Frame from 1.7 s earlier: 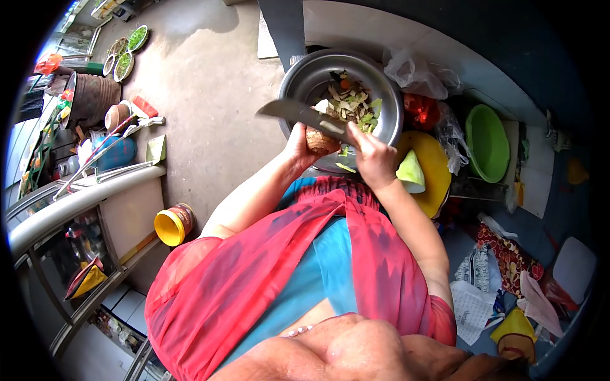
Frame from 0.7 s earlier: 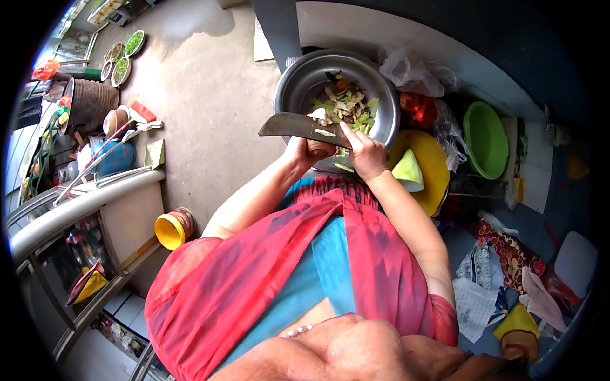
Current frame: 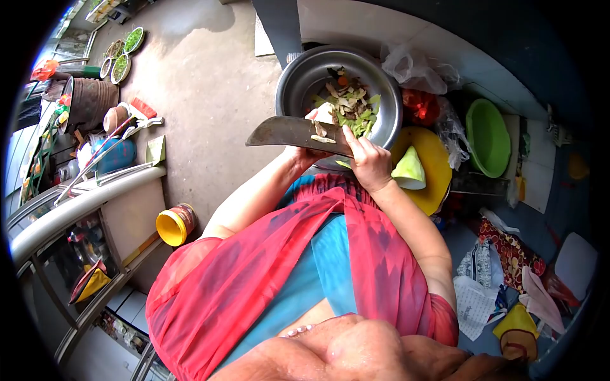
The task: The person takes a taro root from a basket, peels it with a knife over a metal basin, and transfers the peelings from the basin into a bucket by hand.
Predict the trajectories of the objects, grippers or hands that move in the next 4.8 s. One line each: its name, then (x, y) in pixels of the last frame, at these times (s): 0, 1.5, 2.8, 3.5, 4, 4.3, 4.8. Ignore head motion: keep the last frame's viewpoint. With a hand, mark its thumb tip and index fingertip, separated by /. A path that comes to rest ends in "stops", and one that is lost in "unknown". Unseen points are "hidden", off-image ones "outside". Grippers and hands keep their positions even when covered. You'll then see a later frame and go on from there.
taro root: (323, 116) (321, 125) (309, 121) (317, 122) (334, 123) (327, 119) (334, 103)
large knife with wooden handle: (313, 136) (316, 118) (351, 103) (369, 114) stops
cream Y-shaped peeler: hidden hidden hidden hidden hidden (379, 187) (371, 100)
left hand: (311, 111)/(331, 118) (307, 100)/(331, 108) (291, 105)/(313, 107) (309, 121)/(321, 108) (325, 104)/(342, 110) (317, 96)/(337, 100) (325, 78)/(344, 85)
right hand: (357, 148)/(345, 127) (357, 143)/(348, 122) (369, 122)/(369, 107) (368, 182)/(361, 179) (350, 168)/(349, 156) (389, 195)/(384, 188) (380, 114)/(380, 106)

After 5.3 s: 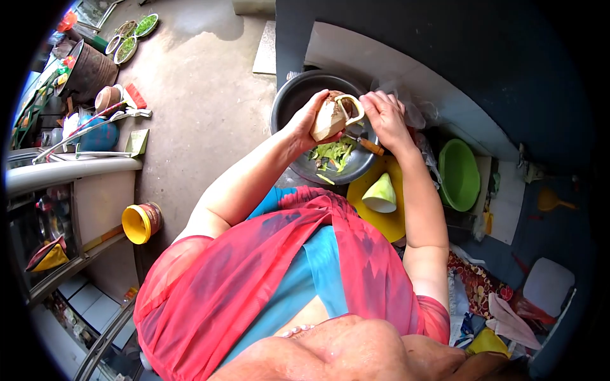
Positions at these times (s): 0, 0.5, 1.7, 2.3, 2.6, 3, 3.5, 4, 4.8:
taro root: (329, 117) (325, 128) (318, 132) stops
cream Y-shaped peeler: (360, 107) (349, 109) (343, 115) (360, 110) (343, 112) (355, 107) (353, 109) (344, 112) (362, 114)
left hand: (326, 91)/(340, 102) (321, 98)/(335, 111) (311, 106)/(324, 117) (315, 113)/(324, 118) (316, 104)/(331, 114) (319, 108)/(332, 126) (317, 108)/(331, 124) (310, 102)/(322, 113) (315, 104)/(332, 117)
right hand: (366, 101)/(364, 99) (341, 91)/(353, 103) (340, 102)/(348, 113) (357, 97)/(362, 107) (336, 96)/(343, 106) (350, 92)/(358, 101) (351, 94)/(357, 103) (340, 96)/(347, 107) (359, 97)/(364, 110)

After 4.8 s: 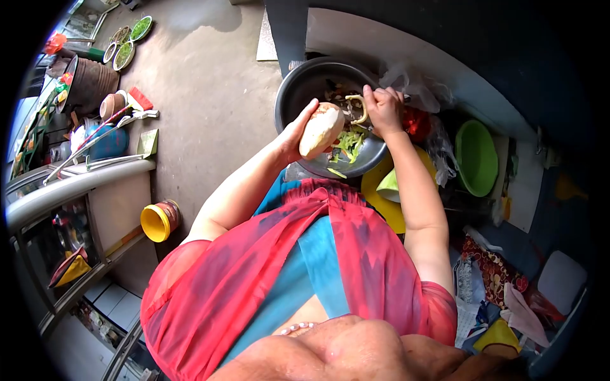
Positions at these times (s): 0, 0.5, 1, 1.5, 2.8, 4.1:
cream Y-shaped peeler: (369, 106) (352, 115) (361, 109) (353, 113) (354, 112) (367, 104)
left hand: (316, 101)/(337, 113) (340, 144)/(337, 108) (332, 141)/(329, 108) stops
right hand: (364, 88)/(371, 102) (346, 99)/(356, 109) (356, 89)/(364, 102) (346, 95)/(355, 105) (339, 93)/(353, 107) (362, 87)/(370, 101)

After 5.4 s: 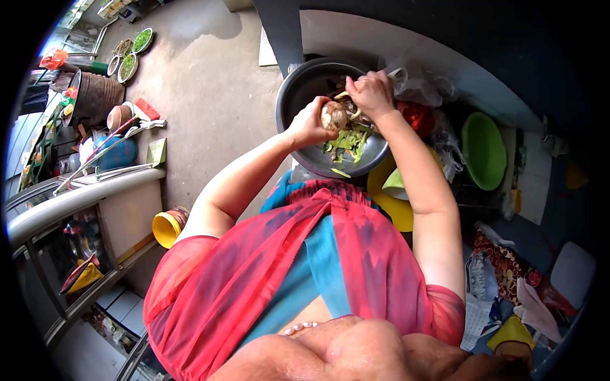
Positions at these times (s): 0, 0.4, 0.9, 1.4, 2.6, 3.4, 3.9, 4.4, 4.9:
cream Y-shaped peeler: (358, 99) (356, 100) (360, 92) (371, 100) (348, 112) (367, 102) (350, 107) (348, 111) (360, 106)
left hand: (335, 133)/(330, 102) (338, 124)/(336, 101) (337, 138)/(338, 100) (339, 144)/(339, 105) (333, 145)/(332, 107) (339, 142)/(337, 108) (334, 145)/(332, 109) (330, 143)/(333, 105) (338, 143)/(337, 108)
right hand: (347, 80)/(357, 90) (348, 78)/(353, 95) (350, 75)/(363, 86) (364, 78)/(374, 92) (336, 94)/(349, 104) (356, 83)/(369, 96) (340, 93)/(352, 105) (335, 92)/(349, 103) (348, 84)/(359, 99)

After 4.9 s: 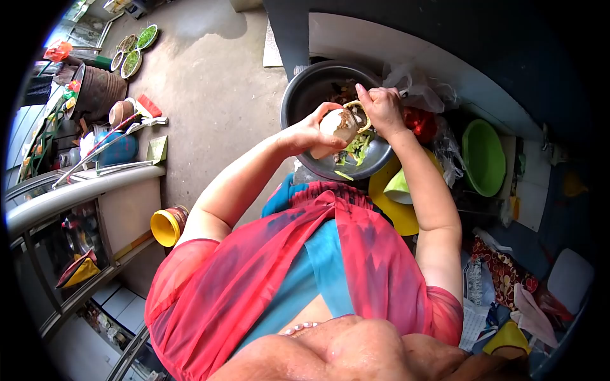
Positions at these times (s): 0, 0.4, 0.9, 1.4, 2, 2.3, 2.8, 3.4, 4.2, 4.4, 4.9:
cream Y-shaped peeler: (367, 110) (377, 107) (376, 105) (370, 106) (371, 103) (369, 105) (378, 110) (373, 108) (377, 99) (373, 103) (367, 109)
left hand: (345, 145)/(344, 111) (344, 152)/(346, 112) (346, 147)/(345, 107) (346, 134)/(336, 108) (346, 149)/(344, 113) (349, 139)/(347, 113) (351, 152)/(345, 115) (349, 141)/(335, 105) (344, 120)/(342, 102) (350, 129)/(346, 105) (346, 126)/(341, 105)
right hand: (356, 88)/(365, 103) (365, 85)/(376, 97) (369, 83)/(378, 97) (364, 84)/(373, 98) (358, 85)/(369, 95) (359, 83)/(369, 102) (367, 88)/(375, 102) (366, 83)/(373, 101) (372, 74)/(380, 92) (363, 80)/(375, 95) (359, 82)/(370, 101)

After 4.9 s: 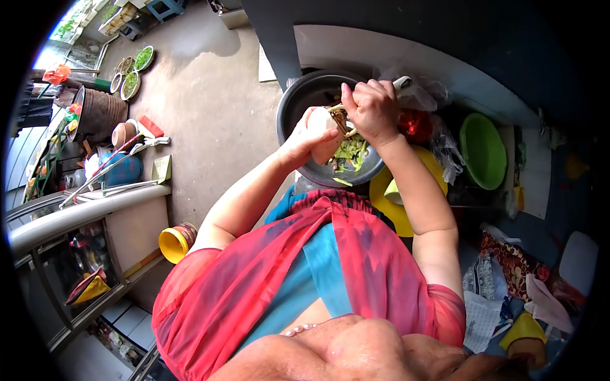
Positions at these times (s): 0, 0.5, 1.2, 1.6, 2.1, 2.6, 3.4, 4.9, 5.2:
cream Y-shaped peeler: (354, 113) (358, 112) (355, 115) (363, 111) (370, 114) (361, 109) (361, 107) (373, 108) (373, 108)
left hand: (335, 132)/(330, 112) (335, 142)/(332, 116) (338, 143)/(330, 115) (326, 125)/(335, 110) (333, 146)/(328, 112) (331, 151)/(323, 112) (332, 164)/(328, 120) (320, 113)/(339, 122) (320, 115)/(339, 125)
right hand: (343, 88)/(356, 105) (346, 88)/(356, 102) (346, 93)/(356, 106) (355, 87)/(364, 103) (364, 93)/(371, 106) (352, 87)/(362, 103) (347, 91)/(358, 102) (363, 88)/(375, 102) (361, 86)/(373, 98)

